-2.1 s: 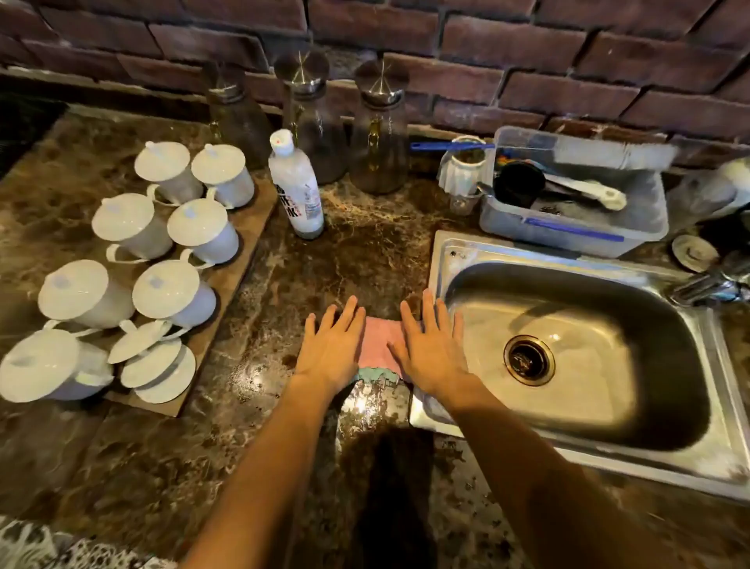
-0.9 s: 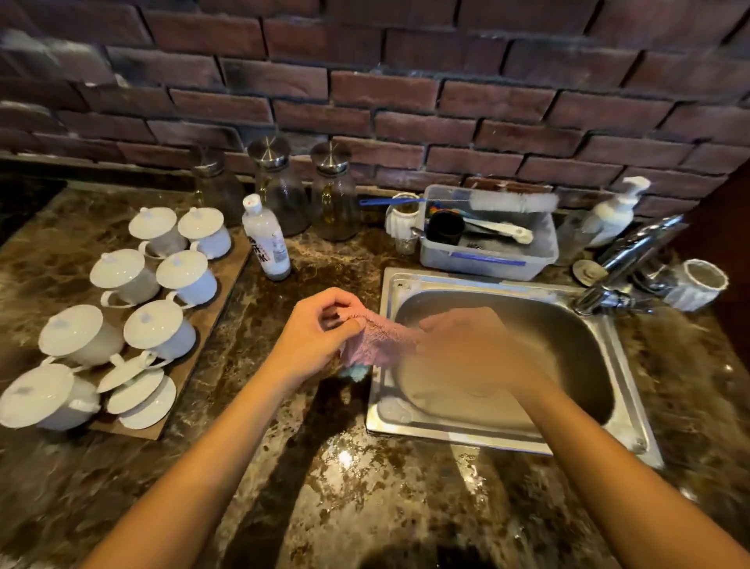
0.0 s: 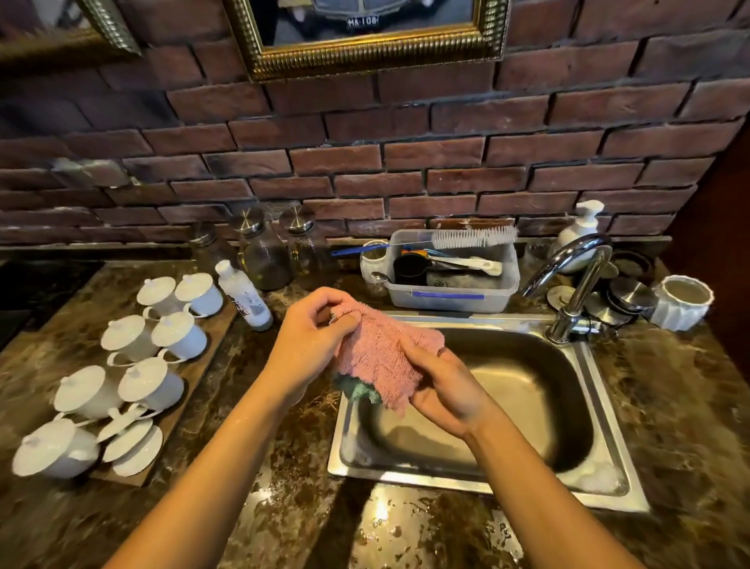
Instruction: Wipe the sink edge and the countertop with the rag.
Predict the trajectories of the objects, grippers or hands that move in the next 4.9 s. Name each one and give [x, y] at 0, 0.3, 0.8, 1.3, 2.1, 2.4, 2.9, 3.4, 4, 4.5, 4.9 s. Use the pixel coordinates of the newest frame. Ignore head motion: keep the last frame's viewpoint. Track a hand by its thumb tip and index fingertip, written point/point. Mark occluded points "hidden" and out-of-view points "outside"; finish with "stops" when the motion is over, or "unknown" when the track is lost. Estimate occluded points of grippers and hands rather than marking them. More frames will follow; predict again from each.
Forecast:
pink and teal rag: [379, 355] [408, 360] [400, 308] [376, 313] [368, 337] [392, 319] [360, 323] [358, 346] [348, 402] [346, 441] [349, 446]
left hand: [357, 315]/[362, 308] [364, 331]/[364, 324] [337, 353]/[338, 334] [338, 355]/[337, 333] [337, 354]/[336, 333] [337, 354]/[336, 332] [338, 355]/[337, 333] [337, 356]/[337, 334] [315, 418]/[314, 391] [315, 465]/[314, 434] [316, 466]/[313, 435]
right hand: [402, 345]/[382, 330] [418, 349]/[405, 343] [397, 309]/[399, 302] [365, 322]/[363, 308] [373, 326]/[361, 330] [402, 306]/[387, 306] [356, 328]/[355, 315] [360, 354]/[355, 347] [354, 412]/[344, 422] [350, 447]/[336, 453] [353, 452]/[345, 460]

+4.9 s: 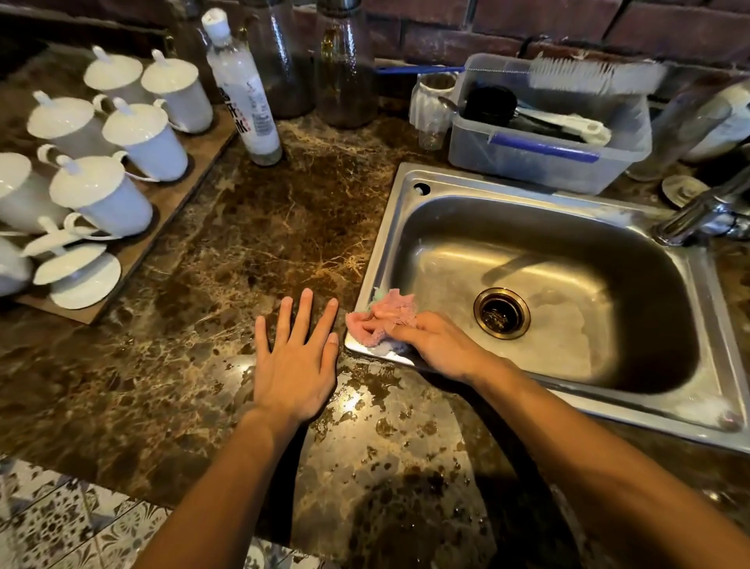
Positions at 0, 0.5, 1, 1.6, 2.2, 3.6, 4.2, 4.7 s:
pink and teal rag: [381, 318] [399, 334] [504, 376] [610, 346] [539, 305] [689, 336] outside [667, 325]
left hand: [331, 335]/[329, 299] [332, 335]/[329, 298] [365, 330]/[364, 300] [494, 309]/[502, 321] [496, 269]/[510, 270] [621, 299]/[626, 292] outside/[726, 319] [684, 312]/[668, 301]
right hand: [386, 325]/[372, 333] [404, 333]/[425, 354] [502, 359]/[518, 377] [613, 296]/[629, 308] [608, 276]/[576, 274] [749, 294]/[712, 294] outside [743, 259]/[717, 267]

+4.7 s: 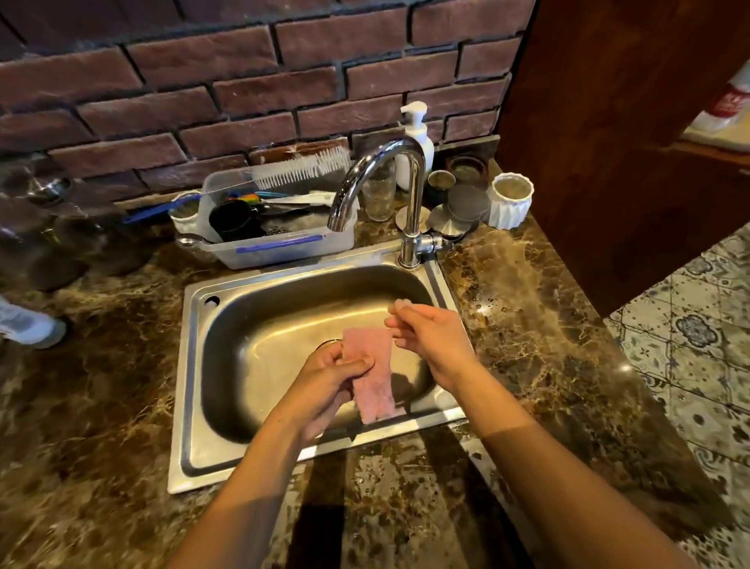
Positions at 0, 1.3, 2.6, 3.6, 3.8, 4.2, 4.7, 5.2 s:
pink and teal rag: [370, 372] [463, 350] [460, 390] [356, 392] [352, 384] [366, 389] [349, 374] [378, 370]
left hand: [370, 362]/[373, 348] [465, 358]/[478, 346] [450, 393]/[464, 406] [364, 374]/[363, 388] [354, 357]/[365, 369] [353, 366]/[372, 366] [324, 328]/[353, 346] [382, 378]/[381, 348]
right hand: [396, 304]/[387, 314] [481, 396]/[506, 362] [473, 427]/[521, 374] [483, 411]/[515, 374] [471, 391]/[485, 370] [387, 380]/[377, 371] [365, 360]/[358, 351] [384, 365]/[379, 343]

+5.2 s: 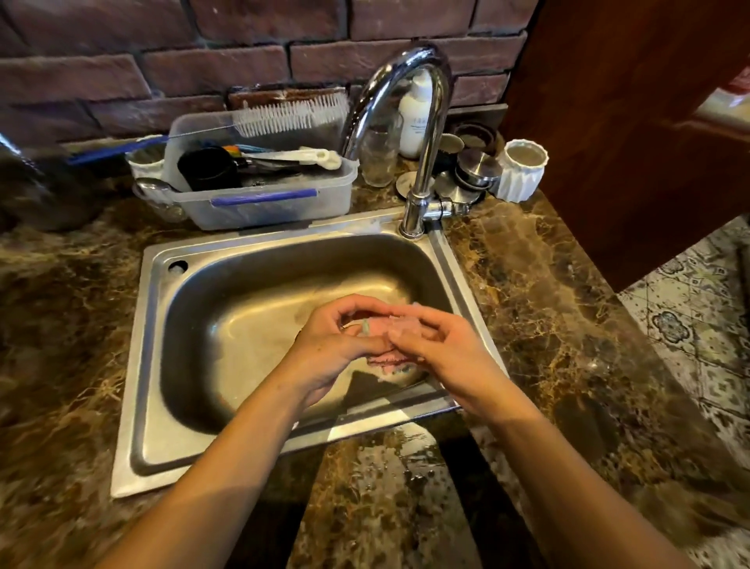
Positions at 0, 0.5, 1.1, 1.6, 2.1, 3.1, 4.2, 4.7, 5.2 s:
pink and teal rag: [387, 340] [427, 354] [435, 395] [264, 417] [265, 420] [391, 227] [375, 213] [355, 215] [315, 225]
left hand: [391, 349]/[391, 314] [419, 363]/[412, 323] [310, 376]/[316, 362] [241, 381]/[247, 372] [200, 386]/[209, 374] [290, 280]/[275, 234] [296, 288]/[278, 231] [287, 292]/[279, 232] [196, 291]/[191, 262]
right hand: [395, 334]/[387, 309] [435, 359]/[425, 336] [426, 413]/[438, 384] [267, 426]/[269, 403] [265, 430]/[273, 404] [386, 227]/[390, 215] [373, 224]/[376, 219] [351, 227]/[363, 216] [314, 226]/[324, 216]

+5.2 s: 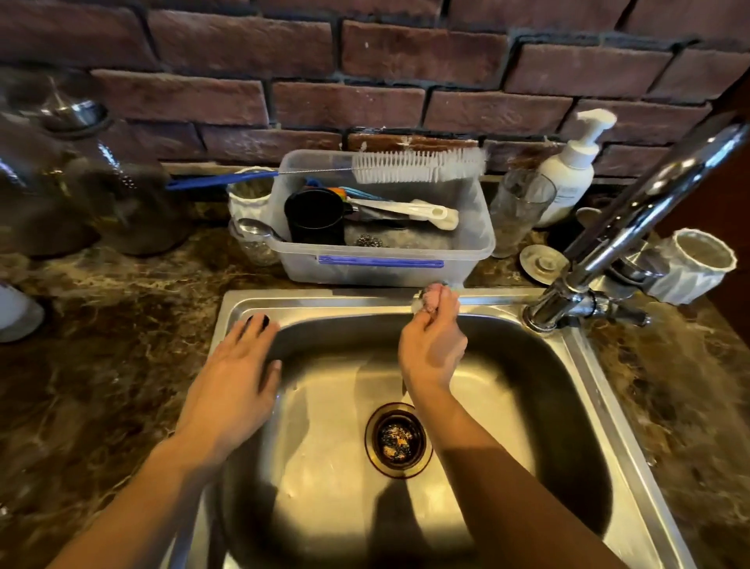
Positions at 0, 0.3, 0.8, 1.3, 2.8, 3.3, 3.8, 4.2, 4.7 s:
pink and teal rag: [429, 298] [408, 298] [342, 298] [277, 300] [258, 304] [305, 303] [308, 319] [341, 329] [444, 372]
left hand: [279, 361]/[277, 321] [181, 377]/[183, 337] [182, 377]/[181, 336] [179, 379]/[177, 336] [181, 379]/[179, 336] [182, 378]/[179, 336] [184, 379]/[181, 336] [250, 351]/[248, 322] [431, 347]/[435, 339]
right hand: [431, 302]/[439, 288] [403, 300]/[415, 288] [333, 304]/[354, 288] [275, 299]/[274, 298] [258, 301]/[254, 306] [308, 305]/[315, 299] [319, 315]/[321, 298] [358, 322]/[343, 302] [505, 356]/[513, 319]

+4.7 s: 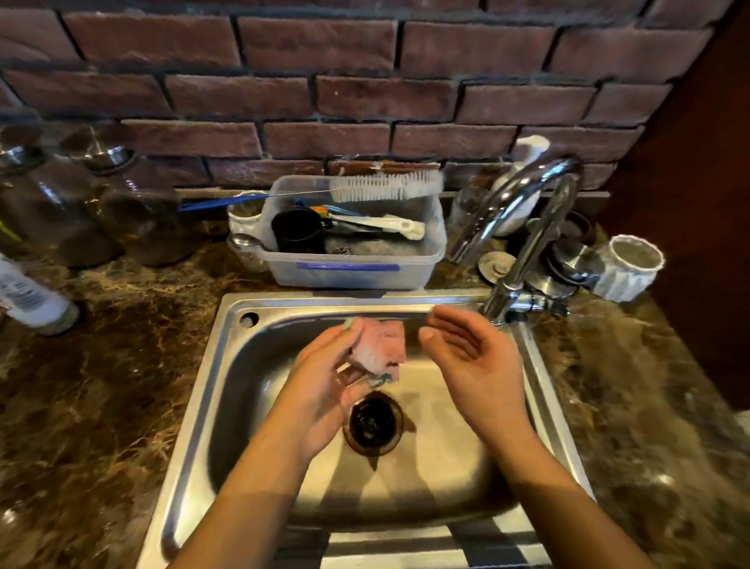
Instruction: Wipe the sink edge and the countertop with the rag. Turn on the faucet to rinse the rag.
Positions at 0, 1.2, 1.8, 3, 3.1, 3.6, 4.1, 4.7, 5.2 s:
pink and teal rag: [377, 348] [344, 363] [366, 385] [409, 366] [411, 375] [430, 357] [400, 367] [402, 347] [401, 359]
left hand: [363, 327]/[375, 325] [335, 346]/[342, 349] [356, 365]/[360, 370] [402, 333]/[411, 342] [406, 333]/[413, 345] [433, 325]/[433, 345] [383, 320]/[395, 334] [384, 328]/[407, 336] [394, 331]/[410, 342]
right hand: [423, 335]/[432, 307] [568, 302]/[557, 290] [566, 301]/[558, 292] [413, 360]/[411, 346] [417, 360]/[414, 351] [448, 339]/[425, 339] [421, 369]/[404, 366] [399, 338]/[387, 353] [406, 342]/[393, 365]

